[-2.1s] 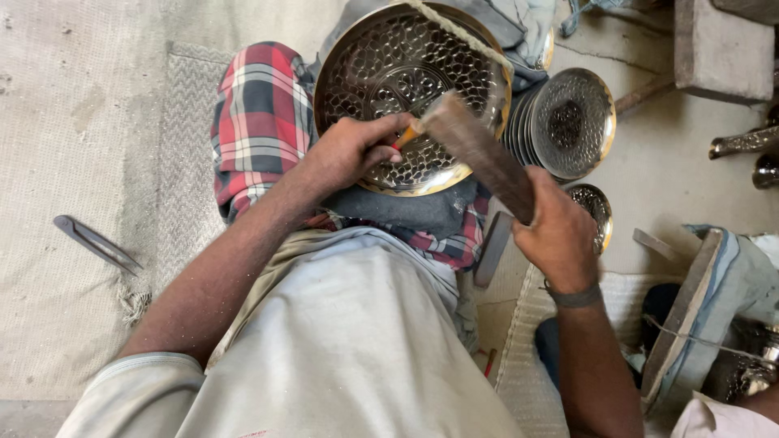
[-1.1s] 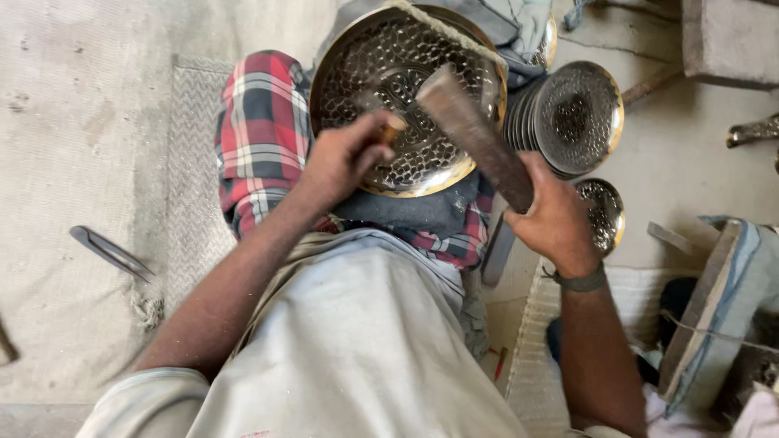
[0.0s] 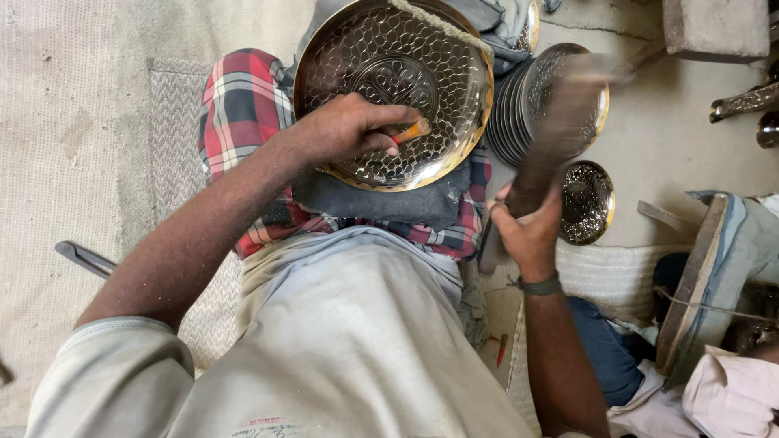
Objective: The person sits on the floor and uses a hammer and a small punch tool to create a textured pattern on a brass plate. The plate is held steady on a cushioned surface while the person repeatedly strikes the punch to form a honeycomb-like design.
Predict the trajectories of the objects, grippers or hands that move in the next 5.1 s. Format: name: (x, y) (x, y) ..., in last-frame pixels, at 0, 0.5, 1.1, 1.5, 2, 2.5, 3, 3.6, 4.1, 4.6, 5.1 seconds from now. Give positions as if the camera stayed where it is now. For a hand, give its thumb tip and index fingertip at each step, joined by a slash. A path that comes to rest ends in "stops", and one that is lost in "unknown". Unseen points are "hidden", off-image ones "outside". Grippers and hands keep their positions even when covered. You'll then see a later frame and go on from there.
wooden mallet bar: (545, 158) (477, 168) (490, 152) (519, 161) (506, 174) (492, 184) (477, 181) (529, 165) (501, 174) (508, 176) (497, 184)
right hand: (494, 199)/(521, 168) (483, 217)/(500, 180) (501, 204)/(521, 159) (506, 216)/(532, 175) (493, 221)/(517, 182) (487, 224)/(510, 191) (491, 226)/(511, 191) (496, 214)/(524, 178) (491, 216)/(514, 183) (487, 224)/(515, 192) (486, 225)/(504, 201)

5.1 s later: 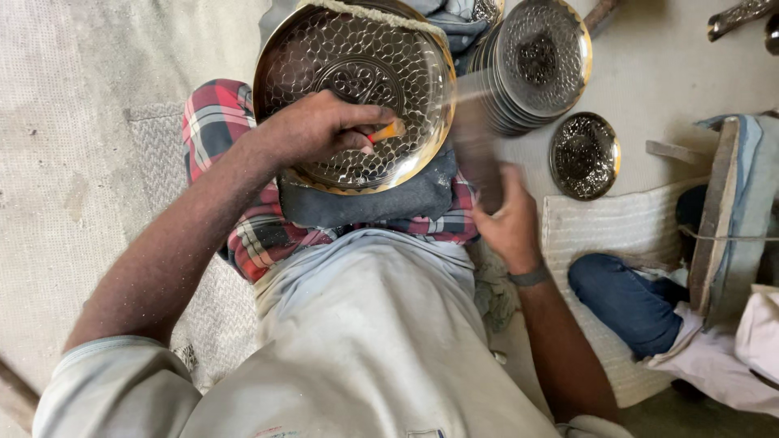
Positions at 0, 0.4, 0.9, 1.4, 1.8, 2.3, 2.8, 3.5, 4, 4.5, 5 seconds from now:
wooden mallet bar: (480, 156) (515, 157) (465, 173) (468, 35) (515, 40) (427, 82) (445, 108) (427, 68) (439, 81) (426, 108) (426, 113)
orange-handled punch: (381, 134) (381, 134) (385, 139) (325, 104) (330, 133) (332, 136) (336, 144) (337, 134) (341, 138) stops
left hand: (372, 151)/(398, 118) (376, 153)/(400, 119) (374, 154)/(401, 124) (339, 125)/(323, 78) (344, 149)/(319, 118) (347, 151)/(322, 122) (347, 157)/(326, 125) (345, 152)/(328, 119) (347, 155)/(334, 120) stops
right hand: (478, 199)/(490, 171) (476, 196)/(508, 161) (472, 209)/(493, 177) (448, 110)/(474, 61) (454, 123)/(482, 65) (466, 111)/(421, 47) (475, 128)/(435, 64) (469, 118)/(438, 41) (482, 136)/(445, 64) (478, 152)/(444, 77) (477, 152)/(443, 81)

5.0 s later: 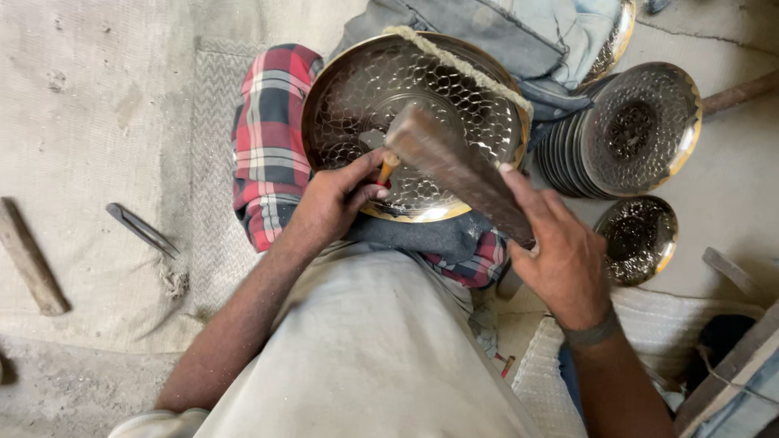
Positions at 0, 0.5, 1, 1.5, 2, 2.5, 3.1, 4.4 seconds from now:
wooden mallet bar: (477, 185) (493, 177) (478, 177) (498, 201) (499, 171) (490, 198) (645, 214) (530, 216)
orange-handled punch: (386, 172) (382, 175) (381, 170) (380, 174) (381, 171) (385, 176) (418, 168) (439, 172)
left hand: (379, 190)/(384, 149) (385, 195)/(380, 155) (383, 193)/(379, 151) (379, 191)/(381, 151) (379, 192)/(382, 151) (384, 196)/(384, 154) (414, 190)/(423, 149) (423, 191)/(455, 157)
right hand: (510, 242)/(508, 168) (511, 225)/(529, 158) (503, 226)/(504, 158) (509, 232)/(514, 157) (499, 238)/(504, 168) (503, 234)/(509, 165) (515, 232)/(566, 210) (515, 267)/(550, 242)

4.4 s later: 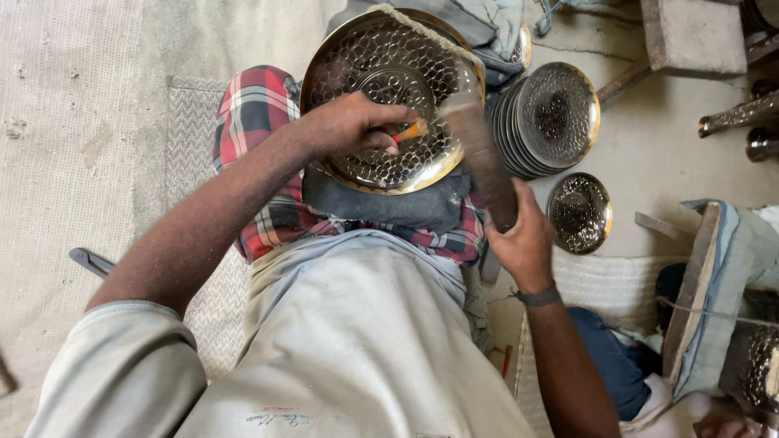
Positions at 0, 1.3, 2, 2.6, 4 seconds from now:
wooden mallet bar: (484, 168) (473, 182) (560, 172) (485, 81) (447, 121)
orange-handled punch: (407, 134) (410, 143) (376, 102) (352, 135) (359, 136)
left hand: (397, 153)/(417, 119) (399, 151)/(430, 131) (380, 123)/(384, 75) (356, 151)/(345, 120) (360, 151)/(355, 119)
right hand: (485, 219)/(506, 182) (480, 232)/(505, 192) (491, 210)/(523, 182) (473, 146)/(497, 69) (482, 170)/(469, 99)

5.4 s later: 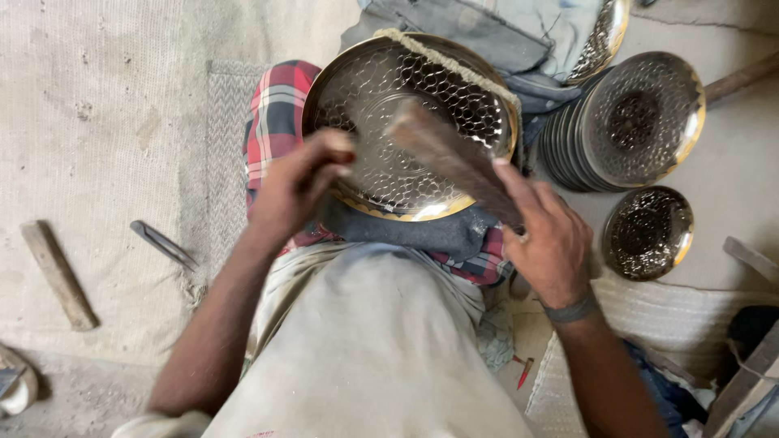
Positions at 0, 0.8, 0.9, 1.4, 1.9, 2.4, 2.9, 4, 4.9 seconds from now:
wooden mallet bar: (472, 174) hidden hidden hidden hidden hidden hidden (647, 314) (537, 260)
orange-handled punch: (344, 155) (319, 111) (331, 83) (372, 74) outside (381, 8) (437, 13) (413, 195) (437, 227)
large honeycomb-patterned brass plate: (410, 125) (447, 122) (463, 126) (479, 145) (398, 202) stops
cream-colored rope: (450, 64) (450, 64) (450, 64) (450, 64) (603, 37) (503, 92) (499, 144) (456, 242) (456, 242)
left hand: (341, 171)/(342, 149) (337, 118)/(331, 106) (348, 95)/(338, 92) (390, 62)/(372, 40) outside (395, 33)/(362, 14) (453, 37)/outside (402, 235)/(422, 182) (421, 245)/(457, 213)
right hand: (510, 226)/(517, 165) (551, 145)/(572, 121) (546, 153)/(565, 130) (548, 165)/(563, 136) (632, 90)/(635, 74) (550, 135)/(564, 128) (543, 161)/(561, 134) (555, 349)/(636, 328) (529, 312)/(590, 284)

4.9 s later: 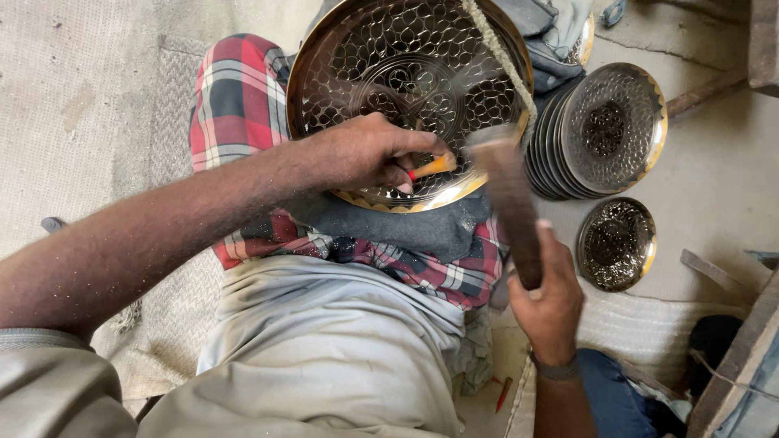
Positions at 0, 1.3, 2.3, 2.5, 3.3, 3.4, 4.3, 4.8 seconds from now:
wooden mallet bar: (512, 213) (563, 233) (530, 237) (502, 240) (518, 244) (496, 244) (489, 243) (467, 177)
orange-handled punch: (427, 169) (427, 171) (424, 183) (423, 184) (423, 190) (421, 191) (418, 177) (373, 152)
left hand: (411, 188)/(446, 153) (412, 183)/(448, 154) (405, 199)/(447, 169) (403, 200)/(447, 171) (401, 200)/(447, 181) (401, 200)/(447, 181) (407, 181)/(437, 164) (373, 178)/(375, 130)
right hand: (507, 268)/(562, 226) (517, 281)/(580, 245) (501, 293)/(535, 243) (500, 295)/(539, 245) (501, 292)/(546, 249) (499, 296)/(538, 251) (484, 296)/(524, 253) (498, 229)/(510, 165)

